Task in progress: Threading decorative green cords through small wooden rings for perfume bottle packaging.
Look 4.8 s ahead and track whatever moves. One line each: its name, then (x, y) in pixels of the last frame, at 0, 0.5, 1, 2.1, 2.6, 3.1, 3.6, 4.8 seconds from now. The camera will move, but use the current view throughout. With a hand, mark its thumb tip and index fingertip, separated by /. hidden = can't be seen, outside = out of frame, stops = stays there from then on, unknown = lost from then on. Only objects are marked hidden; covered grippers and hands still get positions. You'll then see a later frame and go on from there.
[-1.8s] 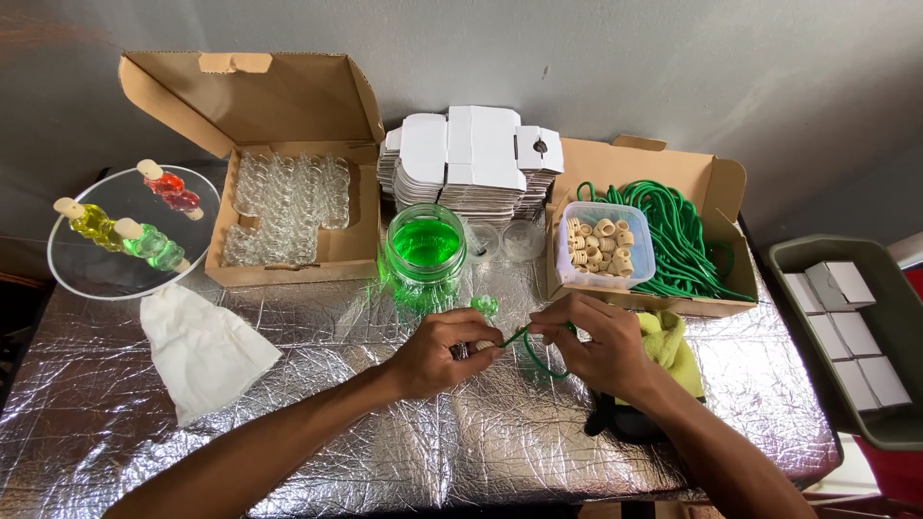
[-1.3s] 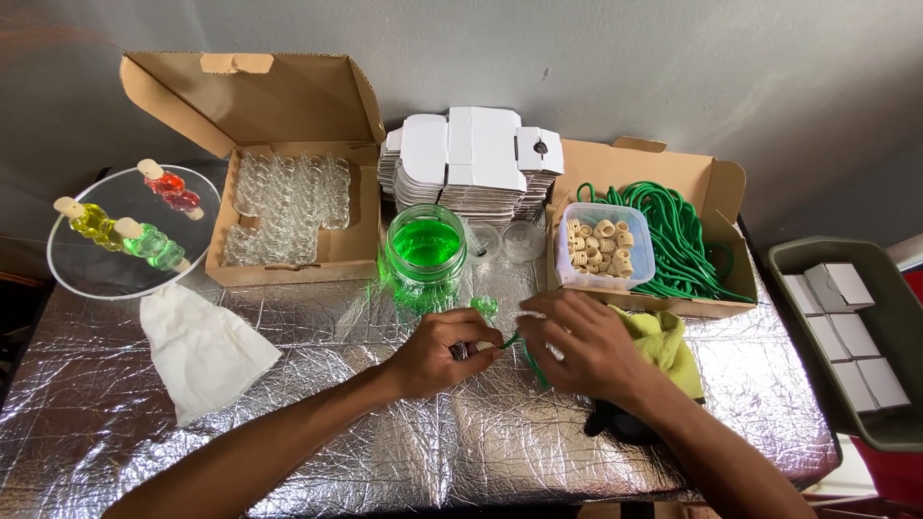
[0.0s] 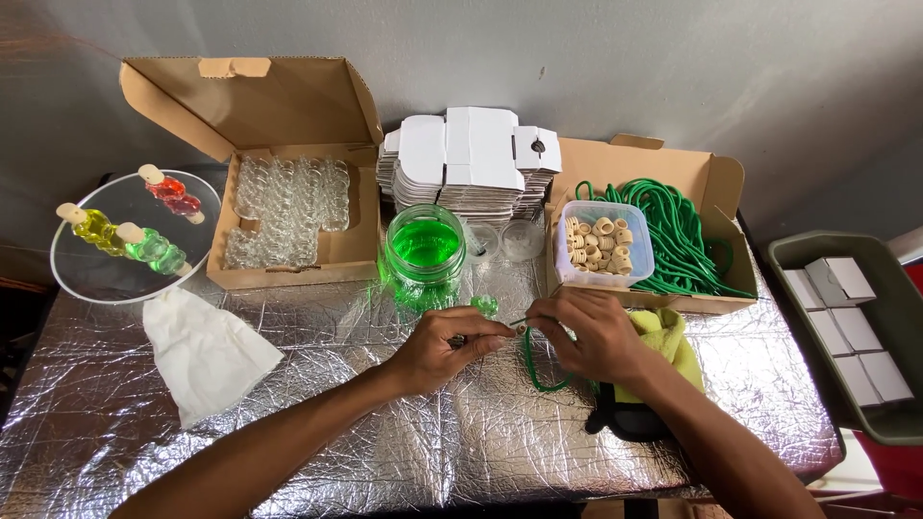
small wooden ring cap: (516, 330) hidden hidden (491, 330) (489, 321) stops
left hand: (501, 339)/(515, 333) (497, 334)/(505, 332) (496, 342)/(505, 338) (493, 345)/(507, 328) (491, 336)/(502, 321) (495, 336)/(502, 321) (498, 340)/(503, 329) (490, 337)/(503, 320)
right hand: (533, 318)/(529, 319) (529, 330)/(520, 326) (513, 335)/(509, 327) (509, 341)/(510, 336) (513, 331)/(515, 325) stops

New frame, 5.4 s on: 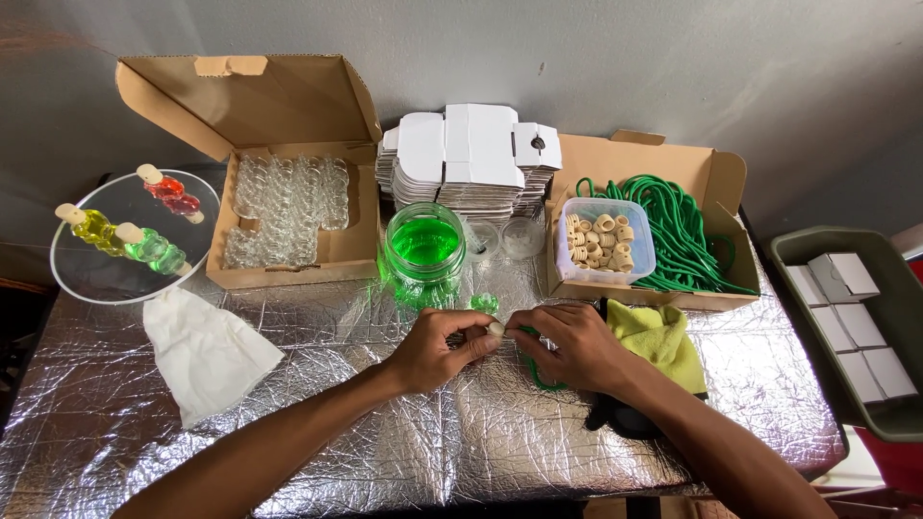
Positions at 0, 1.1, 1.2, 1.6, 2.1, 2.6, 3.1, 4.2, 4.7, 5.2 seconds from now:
left hand: (496, 343)/(503, 339) (494, 335)/(505, 332) (490, 331)/(507, 322) (483, 333)/(500, 317) (492, 332)/(508, 318) (491, 333)/(506, 325) stops

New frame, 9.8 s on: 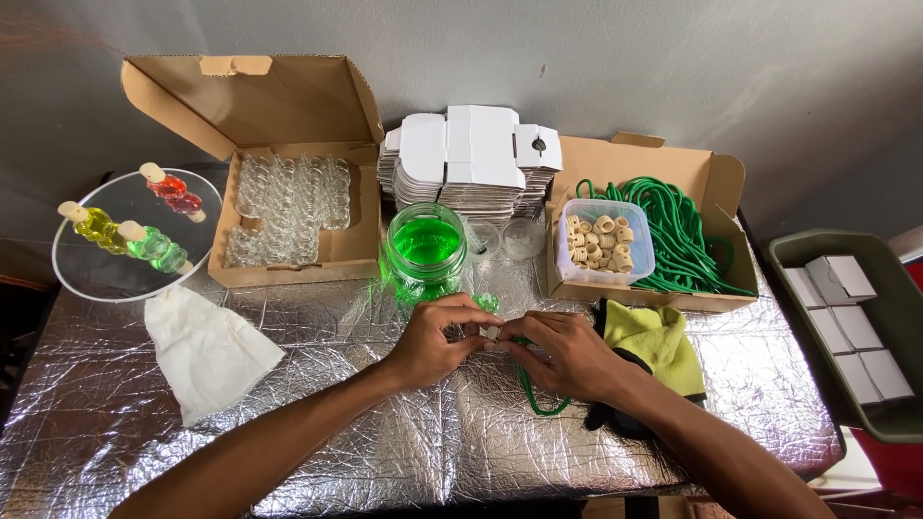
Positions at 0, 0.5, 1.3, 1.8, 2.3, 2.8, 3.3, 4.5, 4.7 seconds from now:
right hand: (504, 342)/(503, 340) (505, 344)/(503, 340) (504, 350)/(504, 336) (505, 349)/(505, 338) (504, 349)/(506, 338) (504, 350)/(506, 339) (504, 351)/(506, 340) (510, 326)/(503, 327) (512, 326)/(503, 324)

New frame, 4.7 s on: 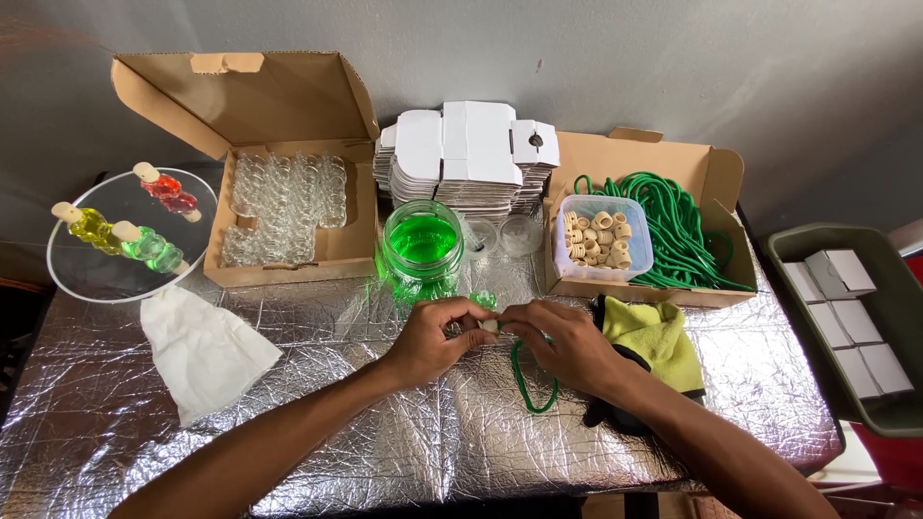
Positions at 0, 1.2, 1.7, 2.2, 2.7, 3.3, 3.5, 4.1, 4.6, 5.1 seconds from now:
left hand: (496, 338)/(496, 325) (490, 336)/(496, 329) (484, 326)/(493, 325) (472, 326)/(503, 312) (470, 327)/(496, 305) (486, 326)/(488, 316) (488, 324)/(486, 322) (486, 318)/(483, 329) (495, 345)/(504, 331) (493, 345)/(503, 325)
right hand: (511, 324)/(501, 322) (499, 337)/(492, 333) (499, 337)/(493, 333) (495, 339)/(489, 334) (480, 344)/(479, 323) (486, 341)/(505, 332) (486, 340)/(509, 336) (486, 346)/(510, 343) (495, 343)/(516, 336) (494, 343)/(506, 323)

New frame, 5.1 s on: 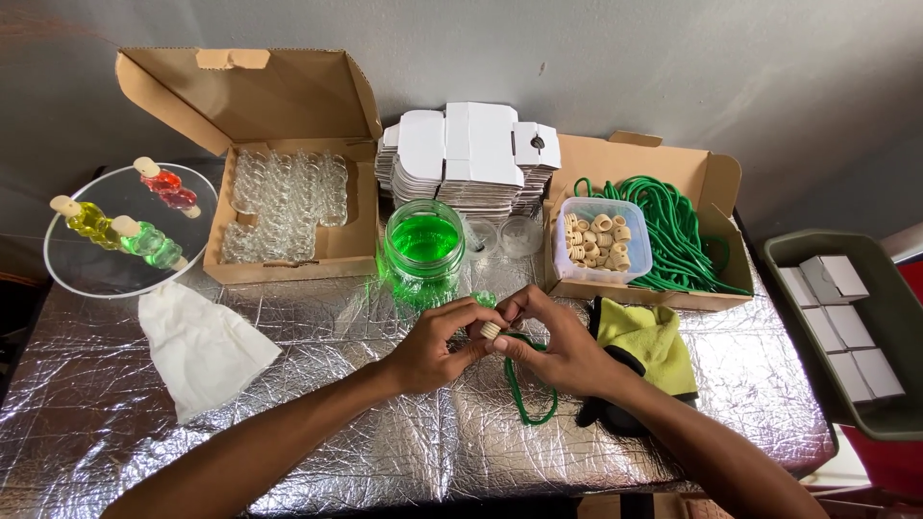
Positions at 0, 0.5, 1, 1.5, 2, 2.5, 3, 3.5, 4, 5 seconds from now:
left hand: (495, 344)/(504, 324) (493, 341)/(503, 324) (495, 344)/(500, 332) (498, 341)/(510, 316) (492, 334)/(499, 324) (492, 327)/(496, 320) (478, 318)/(488, 315) (471, 316)/(473, 312) (478, 309)/(475, 307) (479, 311)/(474, 328)
right hand: (495, 342)/(507, 322) (508, 345)/(516, 342) (515, 347)/(520, 355) (511, 341)/(518, 346) (504, 342)/(514, 348) (510, 340)/(515, 348) (502, 343)/(510, 352) (485, 341)/(489, 318) (492, 334)/(495, 312) (503, 336)/(494, 317)

